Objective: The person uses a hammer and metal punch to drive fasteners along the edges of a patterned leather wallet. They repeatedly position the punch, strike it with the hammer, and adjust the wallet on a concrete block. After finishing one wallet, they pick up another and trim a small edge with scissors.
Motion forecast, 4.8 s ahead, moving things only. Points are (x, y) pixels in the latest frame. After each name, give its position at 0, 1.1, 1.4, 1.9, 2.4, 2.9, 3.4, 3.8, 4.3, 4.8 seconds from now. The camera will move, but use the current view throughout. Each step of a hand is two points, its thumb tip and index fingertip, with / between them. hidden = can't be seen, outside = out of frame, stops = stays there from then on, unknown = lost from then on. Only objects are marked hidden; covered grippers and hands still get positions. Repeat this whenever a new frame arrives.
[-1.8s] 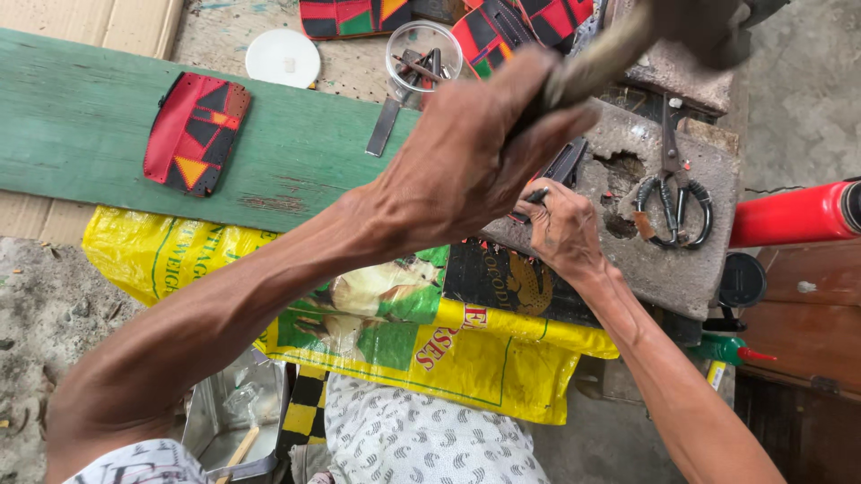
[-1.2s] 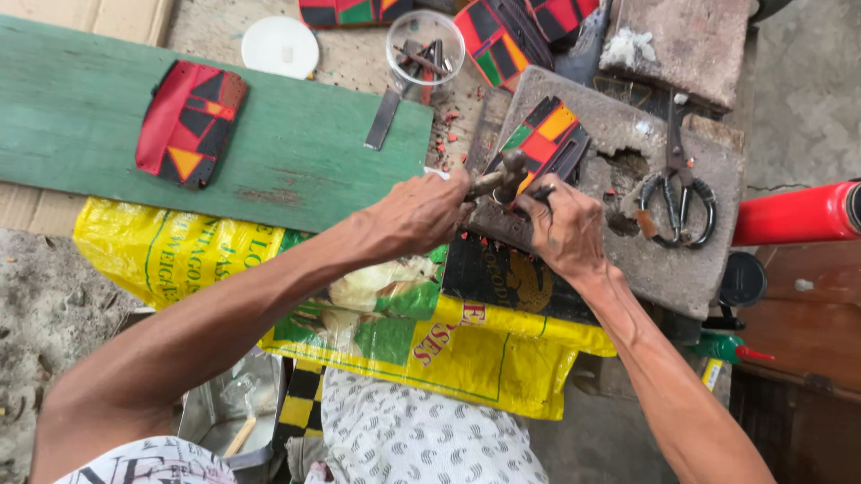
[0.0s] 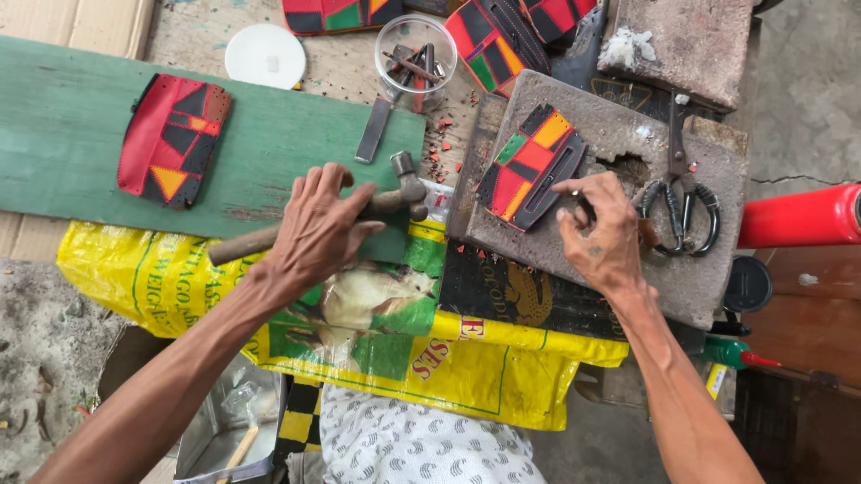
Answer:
patchwork leather wallet: (531, 165) (520, 158) (512, 157) (507, 153) (509, 159) (500, 154) (495, 152) (499, 149) (529, 162) (529, 162)
black metal punch: (583, 206) (555, 204) (545, 204) (538, 211) (621, 199) (553, 199) (526, 205) (521, 205) (522, 210) (529, 207)
left hand: (381, 223)/(369, 187) (480, 193)/(481, 133) (471, 191)/(485, 150) (492, 213)/(483, 175) (489, 215)/(485, 178) (489, 214)/(486, 177) (488, 213)/(486, 176) (487, 215)/(487, 176) (469, 202)/(473, 168) (388, 215)/(364, 198)
right hand: (565, 211)/(558, 192) (518, 210)/(541, 192) (508, 213)/(529, 199) (506, 211)/(523, 189) (606, 180)/(587, 183) (552, 185)/(547, 192) (511, 205)/(518, 204) (503, 205)/(514, 205) stops

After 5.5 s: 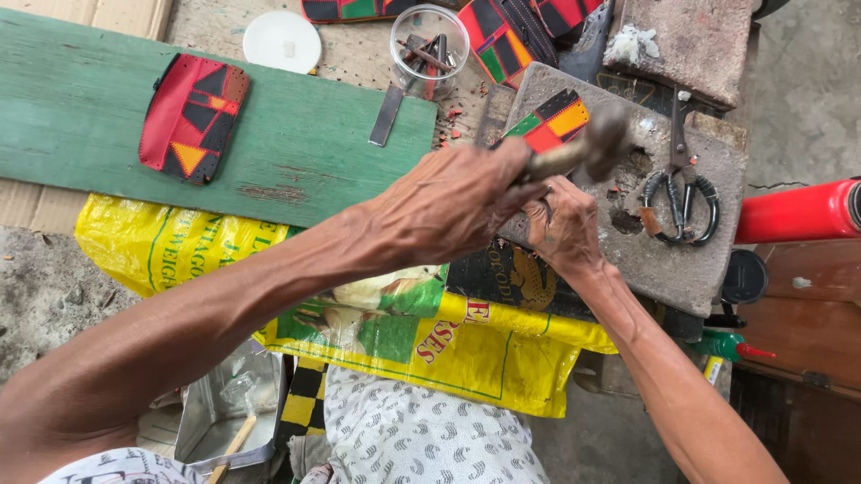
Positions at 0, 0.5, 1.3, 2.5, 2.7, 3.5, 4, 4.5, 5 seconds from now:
wooden-handled ball-peen hammer: (484, 181) (499, 148) (504, 155) (311, 215) stops
patchwork leather wallet: (549, 129) (549, 129) (549, 129) (555, 189) (533, 220) (480, 199) (512, 167) (516, 199) (528, 211)
black metal punch: (541, 196) (534, 191) (536, 190) (647, 127) (638, 168) (568, 194) (618, 165) (611, 208) (483, 124)
left hand: (535, 191)/(503, 175) (545, 167)/(513, 159) (551, 162)/(515, 161) (527, 183)/(540, 172) (508, 190)/(507, 190) (365, 135)/(413, 169) (487, 226)/(504, 210) (518, 147)/(511, 132) (479, 119)/(484, 110)
right hand: (519, 194)/(530, 193) (518, 194)/(531, 193) (518, 193)/(526, 195) (665, 66)/(663, 88) (631, 151)/(612, 160) (550, 193)/(556, 184) (598, 165)/(606, 148) (597, 215)/(596, 194) (489, 140)/(496, 98)

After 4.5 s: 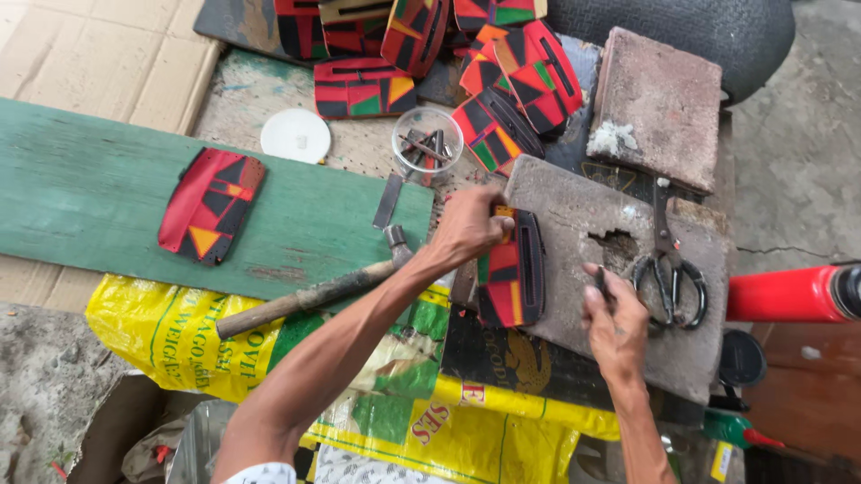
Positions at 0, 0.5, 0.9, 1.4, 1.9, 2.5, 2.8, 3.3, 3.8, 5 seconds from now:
patchwork leather wallet: (511, 268) (523, 280) (523, 280) (523, 280) (523, 280) (531, 270) (547, 173) (543, 284) (529, 285) (538, 282)
black metal punch: (601, 284) (477, 209) (438, 148) (451, 147) stops
slim steel punch: hidden hidden hidden hidden (429, 128) (594, 291) (656, 300) (655, 310) (555, 256) (533, 242)
left hand: (511, 224)/(505, 208) (474, 206)/(478, 198) (429, 159)/(427, 148) (418, 175)/(418, 154) (407, 145)/(401, 127) (506, 240)/(521, 194) (519, 161)/(513, 150) (505, 250)/(507, 234) (496, 312)/(501, 287) (428, 276)/(435, 252)
right hand: (588, 290)/(587, 269) (483, 225)/(489, 187) (450, 143)/(458, 136) (452, 148)/(458, 139) (451, 128)/(458, 127) (628, 252)/(612, 257) (644, 301)/(645, 287) (643, 306)/(641, 299) (550, 248)/(544, 249) (518, 241)/(519, 246)

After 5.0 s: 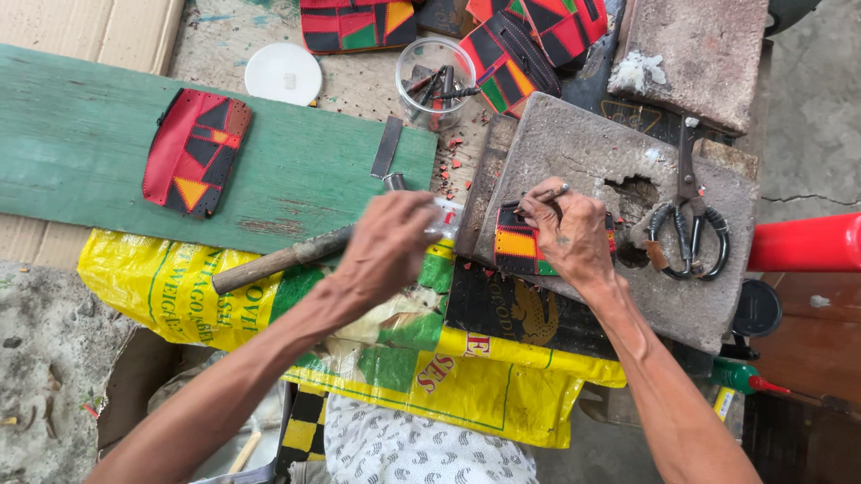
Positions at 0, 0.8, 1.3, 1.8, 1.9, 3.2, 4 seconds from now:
wooden-handled ball-peen hammer: (312, 250) (314, 252) (370, 267) (548, 182) (539, 202) hidden (318, 255)
slim steel punch: (543, 199) (542, 212) (543, 209) (539, 209) (539, 210) (538, 205) (616, 173)
left hand: (430, 239)/(438, 213) (383, 236)/(366, 219) (432, 208)/(413, 216) (574, 170)/(549, 156) (574, 191)/(551, 175) (611, 90)/(624, 71) (455, 251)/(445, 184)
right hand: (527, 198)/(528, 204) (527, 214)/(527, 218) (522, 212)/(524, 217) (521, 214)/(524, 217) (523, 216)/(522, 218) (519, 211)/(524, 215) (619, 171)/(600, 176)

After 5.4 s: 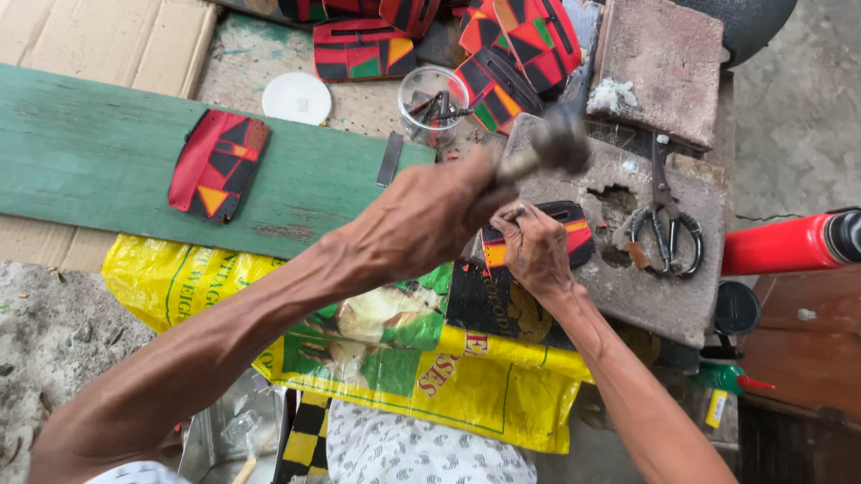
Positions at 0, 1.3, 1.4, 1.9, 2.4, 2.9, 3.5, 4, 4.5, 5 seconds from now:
wooden-handled ball-peen hammer: (451, 195) (317, 245) stops
patchwork leather wallet: (537, 238) (516, 281) (515, 285) (460, 254) (276, 151) (246, 177) (225, 168) stops
patchwork leather wallet: (495, 90) (495, 90) (495, 90) (495, 90) (495, 90) (495, 90) (495, 90) (522, 102) (544, 68) (520, 198)
slim steel punch: (514, 215) (516, 211) (513, 201) (471, 170) (570, 202) (530, 196) (439, 96) hidden hidden hidden
left hand: (505, 204)/(479, 199) (512, 253)/(509, 234) (512, 254)/(511, 242) (444, 236)/(443, 216) (262, 104)/(257, 108) (244, 174)/(187, 141) (396, 135)/(384, 101) (511, 93)/(527, 83) (541, 60)/(534, 47) (500, 212)/(507, 179)
right hand: (499, 222)/(504, 225) (538, 204)/(515, 210) (539, 208)/(515, 212) (492, 166)/(483, 181) (569, 185)/(562, 195) (520, 212)/(522, 199) (455, 93)/(452, 85) (646, 261)/(653, 252) (647, 272)/(661, 260) (530, 227)/(531, 208)

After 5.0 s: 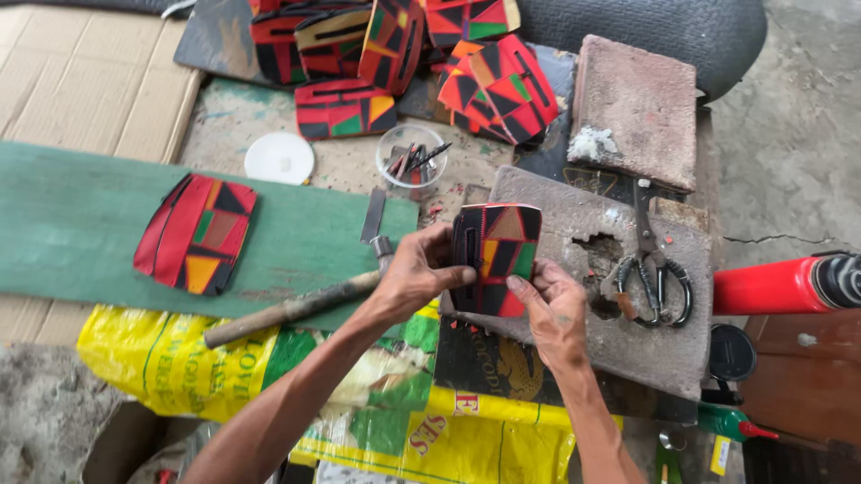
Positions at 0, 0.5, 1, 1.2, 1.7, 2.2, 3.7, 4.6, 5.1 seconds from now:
patchwork leather wallet: (495, 259) (450, 298) (433, 259) (430, 253) (442, 261) (431, 267) (470, 258) (474, 271) (470, 276)
left hand: (477, 273)/(483, 237) (436, 260)/(444, 259) (425, 259)/(428, 245) (422, 252)/(425, 236) (428, 269)/(439, 242) (413, 224)/(427, 215) (377, 226)/(413, 234) (418, 258)/(424, 262) (414, 261)/(423, 266)
right hand: (510, 282)/(511, 261) (478, 313)/(474, 292) (511, 273)/(473, 274) (505, 280)/(468, 282) (471, 306)/(462, 288) (467, 305)/(465, 288) (519, 274)/(513, 252) (508, 278)/(520, 256) (509, 279)/(515, 253)

